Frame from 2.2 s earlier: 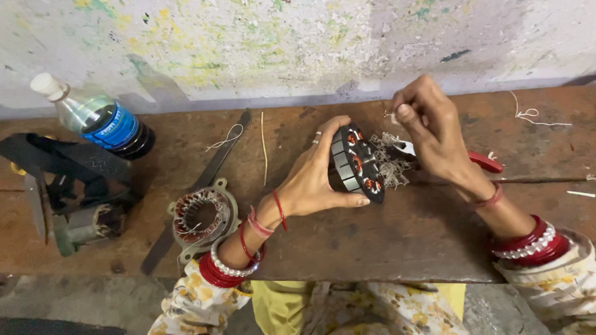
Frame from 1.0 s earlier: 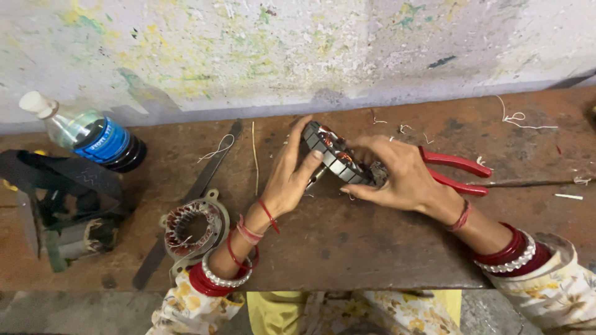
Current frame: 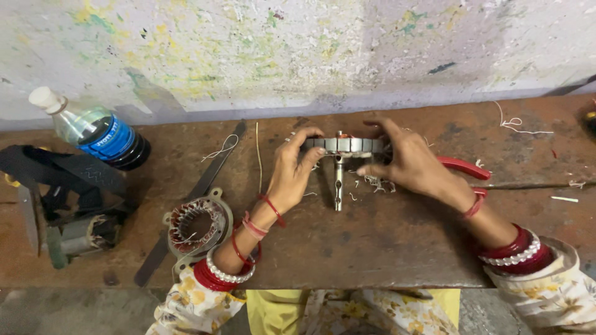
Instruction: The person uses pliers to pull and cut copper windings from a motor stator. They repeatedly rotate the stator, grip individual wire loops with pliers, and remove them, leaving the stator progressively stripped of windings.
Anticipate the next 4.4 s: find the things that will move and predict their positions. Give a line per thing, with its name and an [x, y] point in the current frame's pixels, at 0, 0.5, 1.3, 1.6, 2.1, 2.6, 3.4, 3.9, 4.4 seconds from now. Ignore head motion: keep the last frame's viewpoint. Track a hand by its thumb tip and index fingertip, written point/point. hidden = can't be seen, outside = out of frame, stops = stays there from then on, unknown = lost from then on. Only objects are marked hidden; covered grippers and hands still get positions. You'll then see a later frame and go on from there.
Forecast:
black motor stator with metal shaft: [343, 147] [327, 146] [318, 141] [312, 140] [322, 159] [327, 153] [331, 156] [331, 150] [326, 152]
left hand: [324, 148]/[321, 138] [296, 126]/[301, 133] [293, 126]/[290, 135] [283, 122]/[278, 144] [288, 133]/[295, 146] [298, 139]/[300, 150] [326, 141]/[321, 116] [323, 131]/[318, 134] [314, 127]/[311, 139]
right hand: [361, 173]/[369, 121] [384, 134]/[389, 129] [374, 140]/[376, 134] [369, 150]/[372, 141] [364, 164]/[362, 158] [352, 181]/[355, 164] [358, 181]/[358, 170] [364, 189]/[368, 180] [380, 165]/[389, 153]

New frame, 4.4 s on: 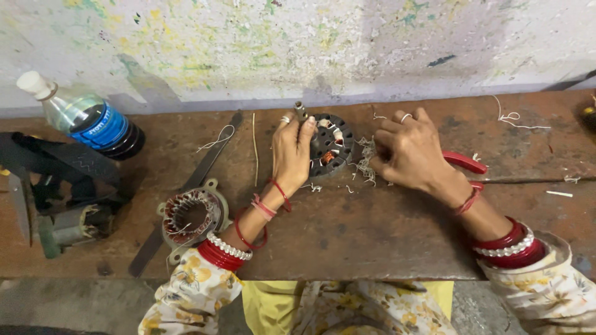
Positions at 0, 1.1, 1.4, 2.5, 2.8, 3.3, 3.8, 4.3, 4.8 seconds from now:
black motor stator with metal shaft: [323, 145] [303, 136] [306, 140] [320, 149] [319, 146] [321, 148] [320, 150] [281, 129] [303, 144]
left hand: [311, 119]/[308, 131] [260, 110]/[284, 124] [267, 108]/[289, 126] [318, 132]/[313, 127] [313, 128]/[305, 125] [324, 135]/[302, 111] [312, 134]/[301, 120] [262, 107]/[247, 100] [292, 117]/[283, 116]
right hand: [377, 159]/[386, 146] [365, 161]/[369, 156] [367, 156]/[374, 153] [354, 160]/[354, 162] [364, 151]/[367, 144] [354, 166]/[361, 160] [370, 138]/[366, 124] [305, 242]/[286, 195] [356, 185]/[369, 129]

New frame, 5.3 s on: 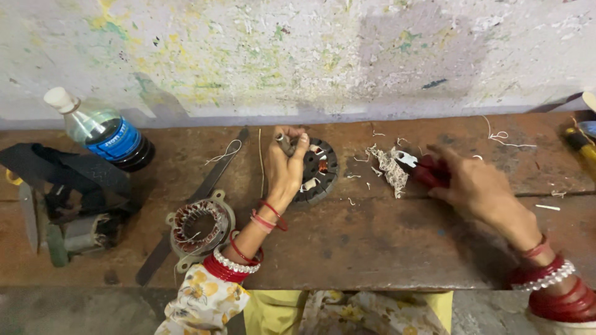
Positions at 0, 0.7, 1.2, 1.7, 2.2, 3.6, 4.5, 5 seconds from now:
black motor stator with metal shaft: [309, 170] [310, 166] [301, 157] [308, 161] [308, 161] [313, 171] [314, 174] [314, 178]
red-handled pliers: [434, 173] [484, 182] [485, 200] stops
left hand: [304, 133]/[298, 136] [303, 131]/[299, 129] [282, 125]/[280, 123] [294, 128]/[292, 130] [293, 127]/[291, 128] [313, 140]/[305, 133] [315, 152]/[310, 142] [313, 153]/[309, 144]
right hand: [433, 192]/[435, 146] [478, 204]/[486, 168] [352, 261]/[337, 205] [393, 177]/[413, 128] [362, 212]/[369, 158] [373, 150]/[380, 138] [355, 171]/[355, 171] [352, 166]/[351, 163]

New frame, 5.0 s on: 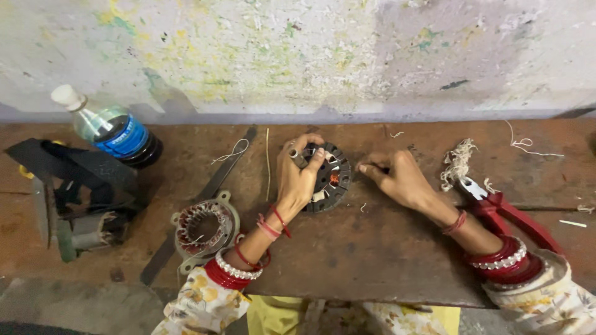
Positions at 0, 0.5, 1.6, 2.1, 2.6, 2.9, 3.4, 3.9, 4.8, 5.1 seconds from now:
black motor stator with metal shaft: [322, 178] [326, 181] [334, 185] [333, 186] [335, 183] [335, 176] stops
red-handled pliers: [501, 212] [501, 212] [501, 212] [501, 212] [501, 212] [501, 212] [501, 212] [501, 212] [526, 205] [466, 187]
left hand: [322, 152]/[318, 143] [327, 160]/[322, 150] [326, 174]/[328, 157] [333, 167]/[327, 155] [338, 162]/[328, 148] [334, 154]/[322, 142] [333, 157]/[324, 148] [331, 166]/[326, 151] [341, 177]/[324, 136] [346, 182]/[317, 132]
right hand: [362, 166]/[361, 163] [372, 166]/[368, 164] [378, 175]/[372, 177] [376, 171]/[368, 183] [379, 171]/[376, 184] [401, 164]/[399, 175] [376, 181]/[375, 171] [412, 142]/[417, 118] [535, 213]/[522, 194] [458, 197]/[471, 190]

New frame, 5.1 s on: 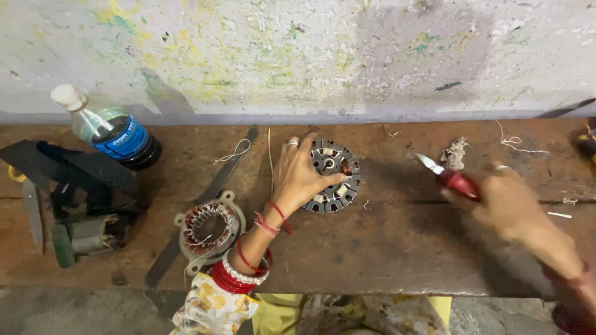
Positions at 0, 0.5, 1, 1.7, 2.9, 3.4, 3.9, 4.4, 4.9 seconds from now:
black motor stator with metal shaft: [328, 176] [332, 166] [334, 162] [341, 164] [340, 163] [339, 163] [339, 161] [345, 165] [331, 160]
red-handled pliers: [459, 183] [403, 169] [398, 164] [403, 172] [414, 170] [404, 167] [404, 169] [409, 173] [397, 196]
left hand: [343, 181]/[313, 132] [344, 177]/[324, 126] [350, 175]/[331, 128] [353, 177]/[344, 133] [351, 176]/[338, 129] [351, 175]/[338, 128] [351, 174]/[338, 130] [353, 181]/[348, 139] [346, 169]/[324, 124]
right hand: [449, 194]/[462, 187] [417, 191]/[403, 149] [406, 188]/[408, 150] [407, 183]/[412, 160] [430, 187]/[436, 160] [409, 184]/[423, 153] [413, 183]/[425, 155] [427, 186]/[408, 154] [396, 222]/[410, 178]

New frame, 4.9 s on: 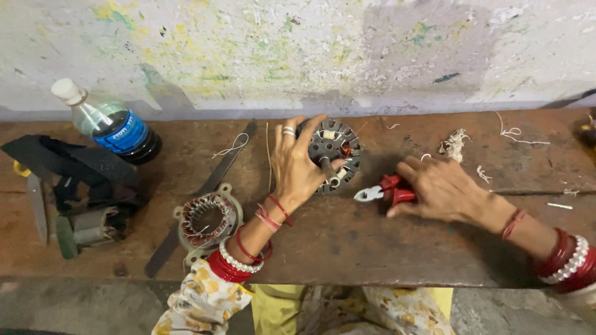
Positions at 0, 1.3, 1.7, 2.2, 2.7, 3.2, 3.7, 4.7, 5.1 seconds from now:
left hand: [345, 164]/[323, 118] [342, 164]/[329, 119] [345, 167]/[329, 120] [346, 166]/[328, 119] [339, 163]/[329, 120] [340, 166]/[328, 121] [330, 157]/[312, 117] [330, 160]/[318, 118] [334, 162]/[325, 120]
right hand: [396, 216]/[410, 172] [372, 154]/[353, 148] [364, 157]/[364, 145] [359, 158]/[358, 145] [364, 146]/[360, 142] [362, 155]/[364, 135] [364, 164]/[354, 148] [368, 156]/[355, 153] [361, 159]/[368, 154]

